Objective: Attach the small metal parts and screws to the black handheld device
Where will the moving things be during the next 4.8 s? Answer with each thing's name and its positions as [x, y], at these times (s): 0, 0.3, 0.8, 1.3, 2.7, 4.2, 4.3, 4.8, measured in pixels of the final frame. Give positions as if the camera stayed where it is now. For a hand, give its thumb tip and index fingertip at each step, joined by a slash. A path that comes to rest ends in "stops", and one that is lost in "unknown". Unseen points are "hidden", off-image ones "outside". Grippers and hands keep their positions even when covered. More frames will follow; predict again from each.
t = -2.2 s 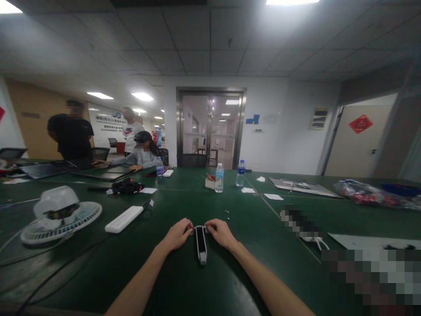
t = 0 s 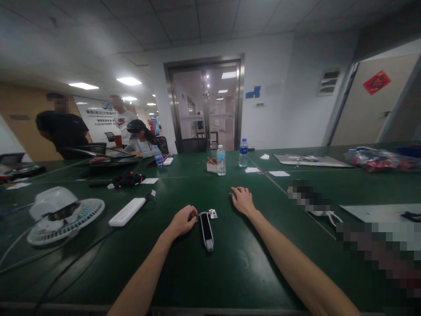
right hand: [232, 194]/[231, 189] [233, 196]/[231, 195] [233, 195]/[233, 196] [232, 193]/[230, 194] [209, 209]/[209, 209] [214, 212]/[212, 213] stops

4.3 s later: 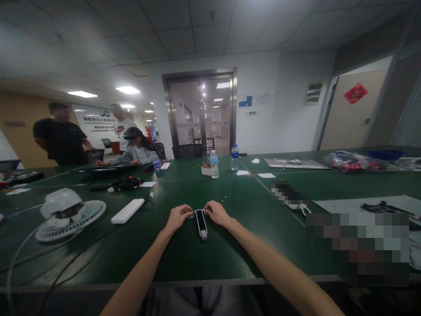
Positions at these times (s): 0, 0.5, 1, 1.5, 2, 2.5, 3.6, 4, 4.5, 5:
right hand: [206, 210]/[205, 211] [205, 209]/[205, 211] [205, 209]/[204, 211] [204, 210]/[204, 211] [221, 201]/[222, 201] [204, 208]/[205, 208] stops

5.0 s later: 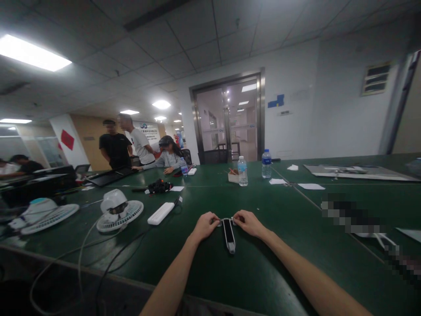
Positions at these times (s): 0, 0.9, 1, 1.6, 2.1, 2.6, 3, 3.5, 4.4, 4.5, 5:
right hand: [235, 220]/[234, 221] [235, 221]/[234, 221] [235, 221]/[234, 221] [235, 220]/[235, 222] [234, 221]/[235, 222] [236, 222]/[235, 222] [235, 218]/[235, 220] [236, 220]/[235, 219] [235, 220]/[234, 221] [234, 219]/[234, 220] [239, 214]/[239, 210]

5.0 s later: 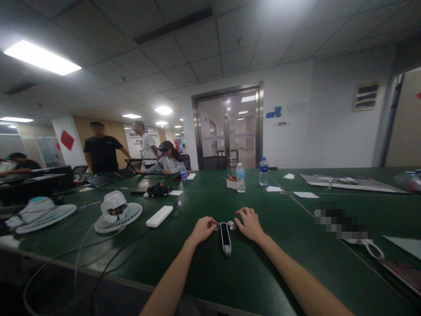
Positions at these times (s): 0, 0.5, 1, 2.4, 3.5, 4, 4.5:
left hand: [216, 225]/[217, 225] [216, 220]/[216, 225] [206, 212]/[214, 226] [222, 222]/[222, 222] [218, 224]/[218, 223] stops
right hand: [237, 219]/[237, 215] [250, 217]/[247, 217] [251, 217]/[246, 215] [229, 220]/[225, 217] [232, 223]/[230, 223] stops

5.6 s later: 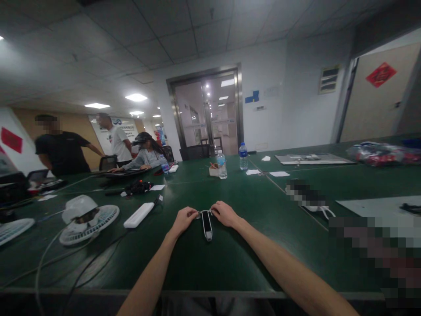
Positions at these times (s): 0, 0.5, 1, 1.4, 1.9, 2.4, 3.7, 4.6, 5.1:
black and silver handheld device: [207, 225] [207, 225] [207, 225] [206, 225] [206, 225] [206, 225] [209, 226] [220, 193] [231, 185]
right hand: [212, 211]/[211, 211] [212, 211]/[211, 212] [212, 211]/[211, 212] [213, 211]/[212, 212] [212, 211]/[212, 212] [213, 212]/[212, 212] [212, 210]/[213, 209] [213, 196]/[210, 192] [223, 184]/[223, 182]

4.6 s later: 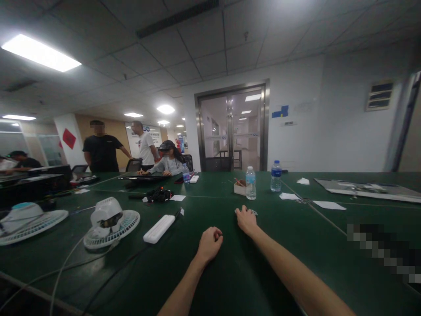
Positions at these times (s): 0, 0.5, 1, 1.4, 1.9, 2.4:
black and silver handheld device: [250, 216] [263, 208] [274, 210] [286, 212] [282, 210] [298, 215]
left hand: [221, 237]/[222, 236] [224, 240]/[225, 239] [224, 240]/[226, 241] [227, 243]/[227, 243] stops
right hand: [241, 218]/[237, 213] [253, 205]/[252, 202] unknown

